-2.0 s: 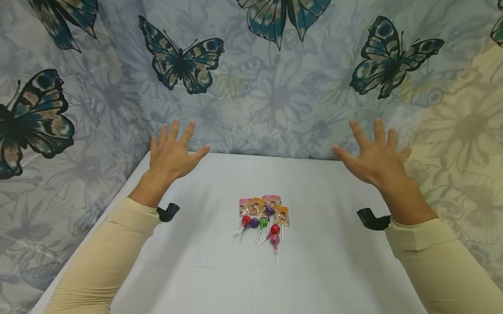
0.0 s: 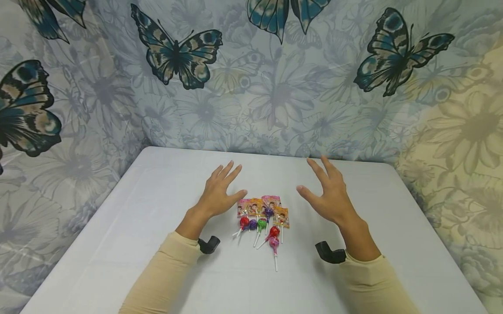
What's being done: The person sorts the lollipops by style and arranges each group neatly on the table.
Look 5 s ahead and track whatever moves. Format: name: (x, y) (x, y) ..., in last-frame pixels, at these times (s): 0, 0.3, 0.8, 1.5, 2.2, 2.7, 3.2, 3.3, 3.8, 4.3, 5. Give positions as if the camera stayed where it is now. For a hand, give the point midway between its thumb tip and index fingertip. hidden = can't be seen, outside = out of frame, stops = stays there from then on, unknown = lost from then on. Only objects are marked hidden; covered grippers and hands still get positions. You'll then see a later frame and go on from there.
flat lollipop in pink wrapper: (244, 208) (244, 208) (244, 208) (244, 208) (243, 207) (243, 207) (241, 200) (240, 199) (235, 184) (237, 173) (239, 170)
left hand: (249, 178) (251, 185) (252, 191) (251, 200) (251, 209) (251, 209) (246, 201) (245, 200) (239, 185) (241, 173) (241, 169)
right hand: (311, 175) (305, 181) (299, 192) (291, 208) (289, 220) stops

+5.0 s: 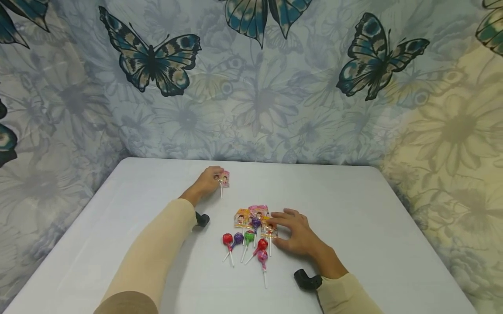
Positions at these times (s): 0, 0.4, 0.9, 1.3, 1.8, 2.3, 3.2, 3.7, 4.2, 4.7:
flat lollipop in orange wrapper: (270, 229) (270, 228) (269, 228) (270, 228) (270, 227) (271, 223) (271, 197) (262, 182) (251, 179) (246, 177)
right hand: (277, 232) (277, 232) (277, 232) (276, 231) (278, 230) (279, 228) (279, 202) (270, 187) (258, 181) (253, 179)

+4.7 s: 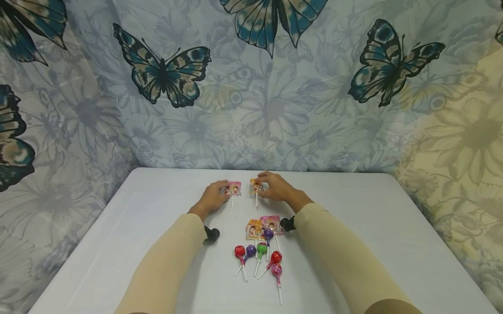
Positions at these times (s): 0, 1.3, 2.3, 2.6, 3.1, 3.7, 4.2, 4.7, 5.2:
right hand: (263, 188) (262, 191) (265, 185) (271, 180) (277, 184) (284, 201) (285, 212) (282, 220) (281, 229)

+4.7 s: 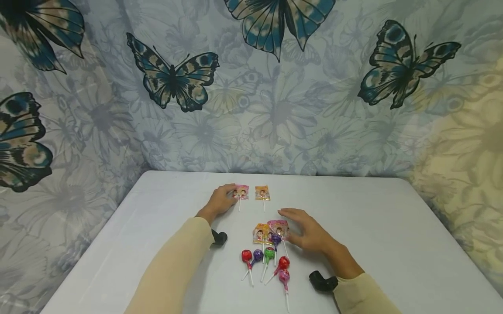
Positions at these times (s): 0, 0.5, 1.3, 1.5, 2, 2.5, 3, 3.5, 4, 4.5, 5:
flat lollipop in pink wrapper: (279, 229) (280, 230) (284, 225) (284, 224) (286, 221) (291, 209) (289, 193) (286, 190) (283, 192) stops
right hand: (290, 225) (289, 233) (289, 227) (290, 227) (293, 224) (299, 213) (296, 195) (293, 191) (290, 195) stops

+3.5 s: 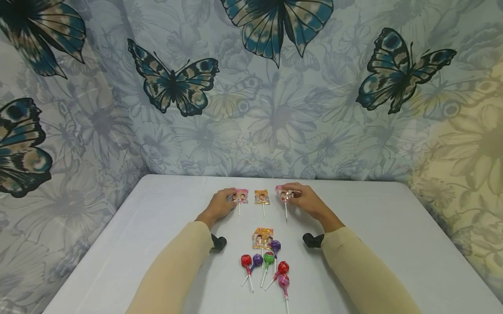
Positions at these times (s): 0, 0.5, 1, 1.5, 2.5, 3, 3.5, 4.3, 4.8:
right hand: (292, 195) (290, 199) (289, 198) (289, 198) (296, 193) (300, 192) (296, 203) (278, 224) (272, 230)

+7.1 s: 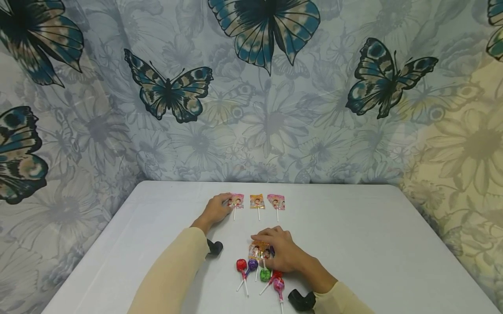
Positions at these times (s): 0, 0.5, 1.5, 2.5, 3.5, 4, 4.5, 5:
flat lollipop in orange wrapper: (260, 250) (259, 248) (262, 237) (285, 211) (299, 199) stops
right hand: (263, 251) (264, 249) (265, 239) (291, 212) (304, 200) stops

